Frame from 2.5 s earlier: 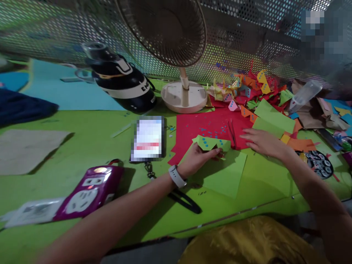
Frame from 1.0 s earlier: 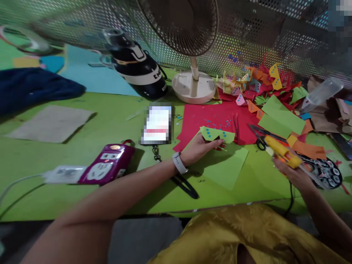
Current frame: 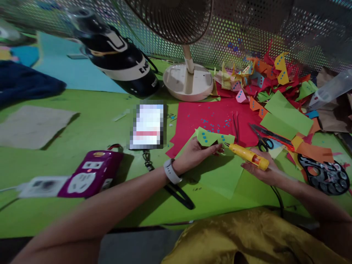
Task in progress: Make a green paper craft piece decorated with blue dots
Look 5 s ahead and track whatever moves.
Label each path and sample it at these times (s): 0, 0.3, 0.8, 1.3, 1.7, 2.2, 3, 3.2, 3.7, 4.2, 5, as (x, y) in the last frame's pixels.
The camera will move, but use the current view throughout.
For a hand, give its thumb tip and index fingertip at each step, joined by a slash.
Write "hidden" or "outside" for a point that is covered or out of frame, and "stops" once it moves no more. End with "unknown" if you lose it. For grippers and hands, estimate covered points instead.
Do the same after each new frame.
green folded paper piece with blue dots: (215, 137) (215, 137) (215, 137) (215, 138) (214, 138) (208, 131) (201, 125) stops
yellow hot glue gun: (249, 156) (249, 156) (249, 155) (249, 155) (249, 155) (299, 164) (308, 173) stops
metal tweezers: (236, 125) (236, 125) (236, 125) (236, 125) (236, 125) (236, 125) (236, 125) (236, 125) (251, 119) (254, 124) (249, 123)
left hand: (221, 146)/(220, 148) (221, 146)/(220, 148) (222, 147)/(220, 149) (222, 147)/(220, 148) (222, 148)/(221, 148) (217, 138)/(215, 138) (210, 131)/(210, 132) (210, 130)/(209, 132) (209, 129)/(209, 132) (210, 129)/(209, 130) (209, 128)/(206, 130)
right hand: (239, 164)/(252, 164) (240, 164)/(252, 164) (240, 163)/(251, 163) (239, 162)/(251, 163) (240, 162)/(251, 163) (294, 172)/(299, 166) (261, 144)/(248, 139) (239, 142)/(233, 143) (254, 119)/(255, 116) (244, 127)/(244, 127) (239, 124)/(237, 123)

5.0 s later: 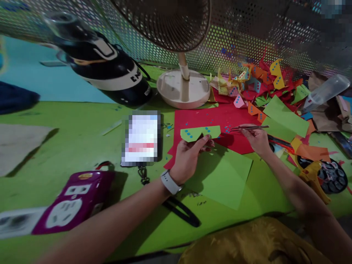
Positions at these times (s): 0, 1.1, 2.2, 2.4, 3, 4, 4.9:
green folded paper piece with blue dots: (200, 133) (201, 133) (208, 138) stops
metal tweezers: (249, 128) (248, 130) (250, 137) (249, 139) (252, 141) (251, 141) (256, 133)
left hand: (211, 136)/(208, 138) (212, 137)/(209, 138) (219, 143)/(217, 144) (219, 144)/(218, 147) stops
right hand: (240, 130)/(238, 128) (240, 131)/(236, 131) (237, 139)/(233, 138) (236, 141)/(231, 141) (237, 143)/(230, 140) (236, 144)/(228, 142) (240, 138)/(238, 136)

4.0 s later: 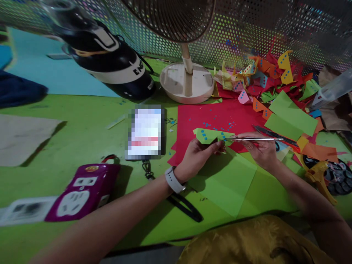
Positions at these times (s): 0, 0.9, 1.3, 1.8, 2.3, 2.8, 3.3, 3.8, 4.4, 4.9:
metal tweezers: (255, 139) (262, 131) (256, 129) (257, 130) (256, 130) (256, 136) (256, 136) (259, 134) stops
right hand: (240, 141)/(232, 139) (245, 135)/(242, 133) (246, 130)/(246, 127) (245, 130)/(246, 129) (245, 130)/(246, 130) (242, 138)/(242, 136) (242, 139)/(241, 136) (246, 137)/(245, 134) stops

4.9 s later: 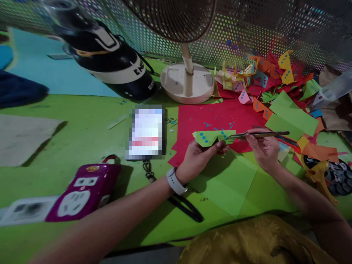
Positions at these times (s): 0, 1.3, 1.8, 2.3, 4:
green folded paper piece with blue dots: (215, 136) (213, 143) (215, 143) (216, 140) (243, 244)
metal tweezers: (259, 134) (248, 137) (246, 138) (247, 135) (248, 187)
left hand: (225, 143)/(224, 145) (231, 150)/(226, 154) (229, 148)/(224, 150) (225, 147)/(225, 144) unknown
right hand: (246, 137)/(246, 135) (234, 146)/(235, 136) (232, 147)/(233, 137) (236, 142)/(236, 132) (253, 214)/(239, 197)

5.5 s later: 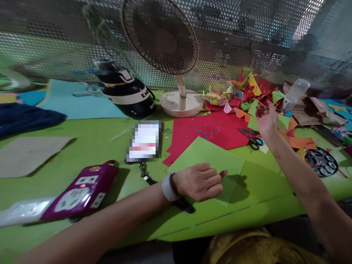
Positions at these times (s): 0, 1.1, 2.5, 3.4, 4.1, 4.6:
green square paper sheet: (209, 166) (209, 166) (209, 166) (213, 172) (223, 169) (224, 164)
left hand: (223, 181)/(212, 190) (222, 181)/(216, 183) (225, 166)/(222, 135) (213, 154)/(217, 144) (220, 167)/(226, 146) (227, 192)/(233, 161)
right hand: (270, 104)/(268, 101) (263, 105)/(261, 106) (221, 145)/(206, 133) (219, 168)/(206, 160) (248, 180)/(232, 170) (242, 163)/(244, 166)

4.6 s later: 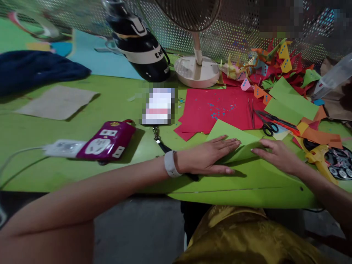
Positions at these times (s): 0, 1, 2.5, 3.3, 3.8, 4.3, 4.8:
left hand: (231, 172)/(242, 144) (224, 178)/(240, 150) (223, 179)/(237, 152) (222, 179)/(233, 158) (222, 179)/(236, 156) (222, 179)/(238, 158) (222, 180)/(237, 161)
right hand: (252, 147)/(253, 151) (237, 175)/(233, 151) (235, 169)/(232, 150) stops

